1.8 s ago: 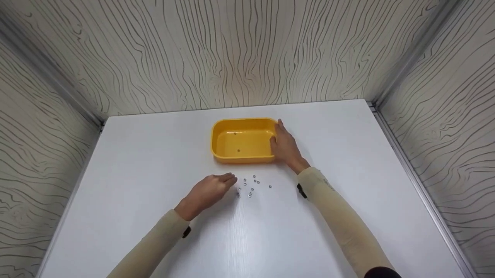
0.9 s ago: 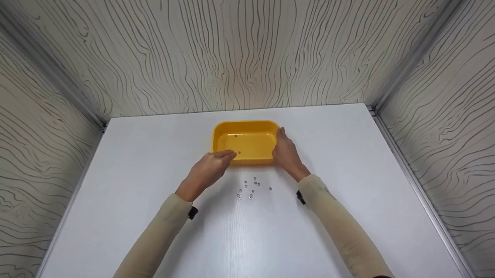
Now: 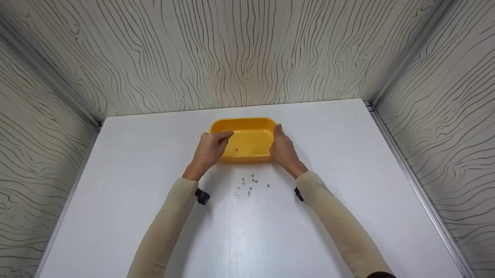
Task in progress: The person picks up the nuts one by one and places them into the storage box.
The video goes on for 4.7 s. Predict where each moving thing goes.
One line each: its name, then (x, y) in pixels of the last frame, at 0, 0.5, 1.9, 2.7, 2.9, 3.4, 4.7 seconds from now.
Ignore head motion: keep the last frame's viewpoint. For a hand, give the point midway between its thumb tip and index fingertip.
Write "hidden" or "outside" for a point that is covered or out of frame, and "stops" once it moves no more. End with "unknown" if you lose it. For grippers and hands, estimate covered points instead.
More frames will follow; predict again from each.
small silver nut: hidden hidden (230, 134) (242, 133) stops
left hand: (238, 142) (239, 136) (233, 138) (233, 137) (235, 137) (240, 148) (247, 193)

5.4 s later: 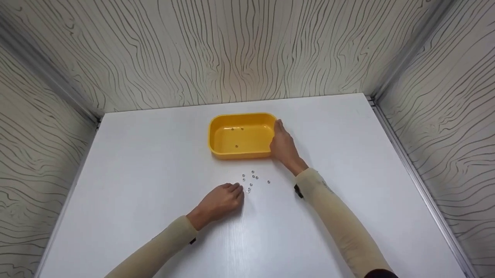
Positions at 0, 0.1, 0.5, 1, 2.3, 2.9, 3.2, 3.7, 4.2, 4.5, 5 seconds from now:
left hand: (245, 198) (245, 197) (244, 198) (244, 201) (242, 199) (244, 197) (243, 196) (246, 191) (246, 174) (242, 163) (243, 150)

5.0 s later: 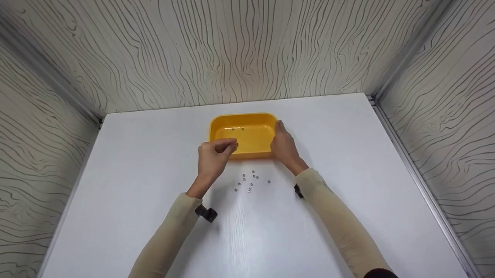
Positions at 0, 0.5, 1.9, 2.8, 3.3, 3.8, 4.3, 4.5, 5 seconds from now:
left hand: (243, 150) (241, 137) (230, 132) (230, 132) (236, 136) (243, 164) (249, 190) (246, 197) (240, 197)

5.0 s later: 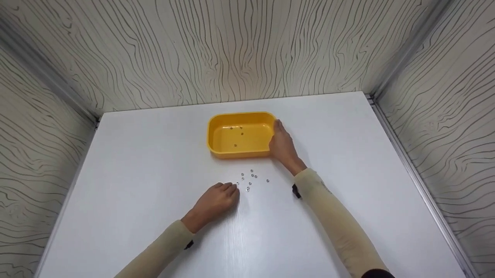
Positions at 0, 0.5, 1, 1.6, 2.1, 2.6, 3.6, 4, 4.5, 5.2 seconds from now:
small silver nut: hidden hidden hidden hidden (233, 181) (242, 176) hidden hidden (230, 129) (228, 130)
left hand: (239, 197) (238, 198) (238, 199) (239, 198) (238, 192) (247, 189) (240, 146) (240, 140) (236, 133) (231, 133)

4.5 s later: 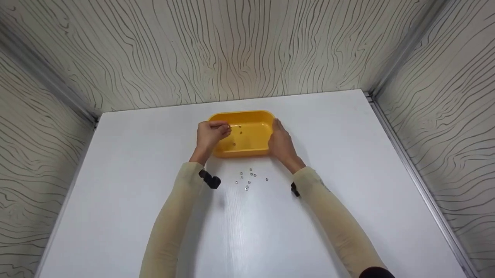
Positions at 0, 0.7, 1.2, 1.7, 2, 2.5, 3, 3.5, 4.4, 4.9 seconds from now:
small silver nut: (229, 127) (227, 129) (226, 129) hidden hidden hidden (223, 136) stops
left hand: (234, 132) (230, 132) (228, 132) (231, 131) (236, 135) (244, 149) (249, 161) (247, 177) (241, 189) (240, 192)

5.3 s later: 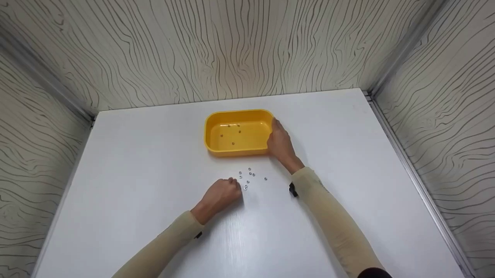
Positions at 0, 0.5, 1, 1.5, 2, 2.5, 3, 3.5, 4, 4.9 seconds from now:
left hand: (239, 191) (238, 191) (238, 187) (237, 180) (243, 172) (247, 159) (245, 142) (238, 133) (236, 132) (246, 142)

